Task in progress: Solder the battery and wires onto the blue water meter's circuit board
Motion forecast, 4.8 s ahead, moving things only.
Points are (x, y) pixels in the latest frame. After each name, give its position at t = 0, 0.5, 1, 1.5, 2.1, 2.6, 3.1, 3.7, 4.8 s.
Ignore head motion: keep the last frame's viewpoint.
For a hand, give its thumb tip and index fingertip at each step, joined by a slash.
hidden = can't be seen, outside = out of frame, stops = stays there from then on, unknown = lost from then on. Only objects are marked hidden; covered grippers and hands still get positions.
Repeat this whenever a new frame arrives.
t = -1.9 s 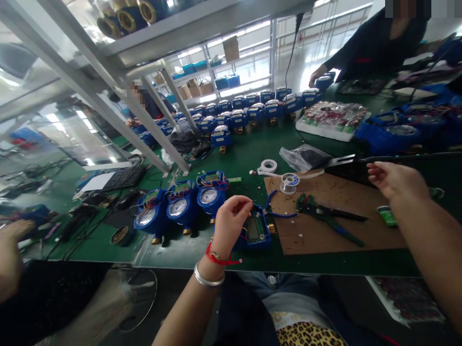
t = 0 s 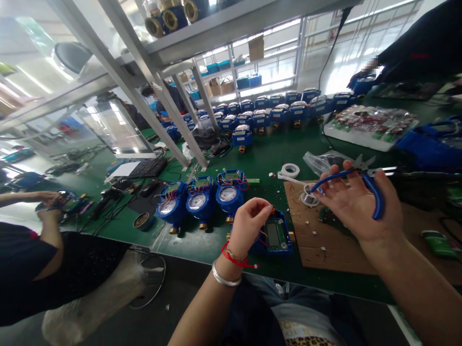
blue-handled wire cutters: (354, 180) (297, 217) (291, 219) (291, 218) (303, 221) (300, 230) hidden hidden hidden
thin red and black wires: (271, 211) (271, 212) (270, 211) (270, 210) (268, 211) (269, 213) (272, 222) (276, 227) (263, 226)
left hand: (274, 207)/(273, 209) (272, 208)/(273, 210) (271, 209)/(272, 210) (271, 208)/(273, 210) (269, 206)/(272, 206) (270, 206)/(267, 207) (273, 230)/(275, 234) (275, 235)/(274, 234) (264, 248)/(268, 249)
right hand: (375, 173)/(343, 168) (293, 220)/(284, 208) (288, 221)/(278, 210) (289, 222)/(276, 210) (304, 225)/(298, 211) (304, 231)/(299, 218) (283, 237)/(277, 229) (283, 236)/(285, 237) (288, 248)/(284, 230)

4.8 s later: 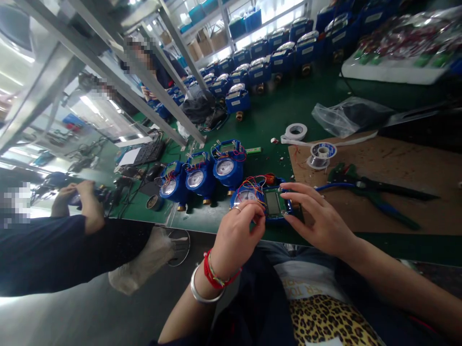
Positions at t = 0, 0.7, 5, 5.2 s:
right hand: (287, 216)/(281, 198) (343, 202)/(341, 184) outside outside

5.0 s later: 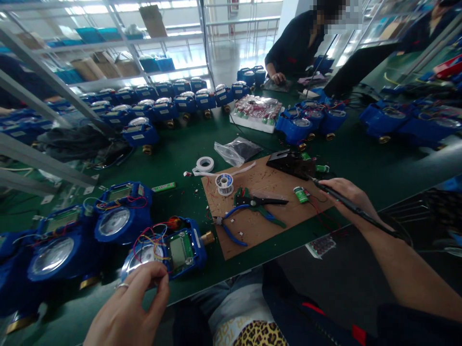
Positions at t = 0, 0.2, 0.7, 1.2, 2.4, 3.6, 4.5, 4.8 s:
black soldering iron: (345, 202) (347, 198) (319, 194) (238, 234) (236, 257) stops
left hand: (166, 280)/(164, 272) (166, 279)/(164, 274) (164, 280)/(166, 278) (160, 284)/(164, 283) stops
right hand: (324, 196)/(321, 184) (329, 199)/(327, 186) (317, 195)/(310, 185) (235, 244)/(239, 228) (212, 261)/(212, 262) stops

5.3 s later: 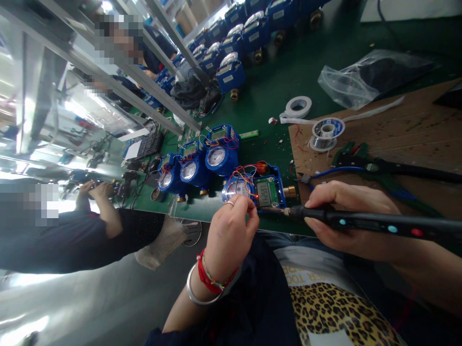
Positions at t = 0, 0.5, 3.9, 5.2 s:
black soldering iron: (356, 220) (356, 221) outside (382, 207)
right hand: (312, 213)/(314, 213) (311, 214)/(314, 214) (408, 176)/(422, 166) unknown

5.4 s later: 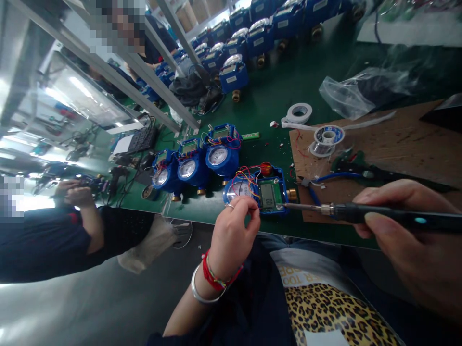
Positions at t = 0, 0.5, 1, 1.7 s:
black soldering iron: (379, 215) (358, 225) stops
right hand: (362, 215)/(367, 209) (320, 219)/(325, 215) stops

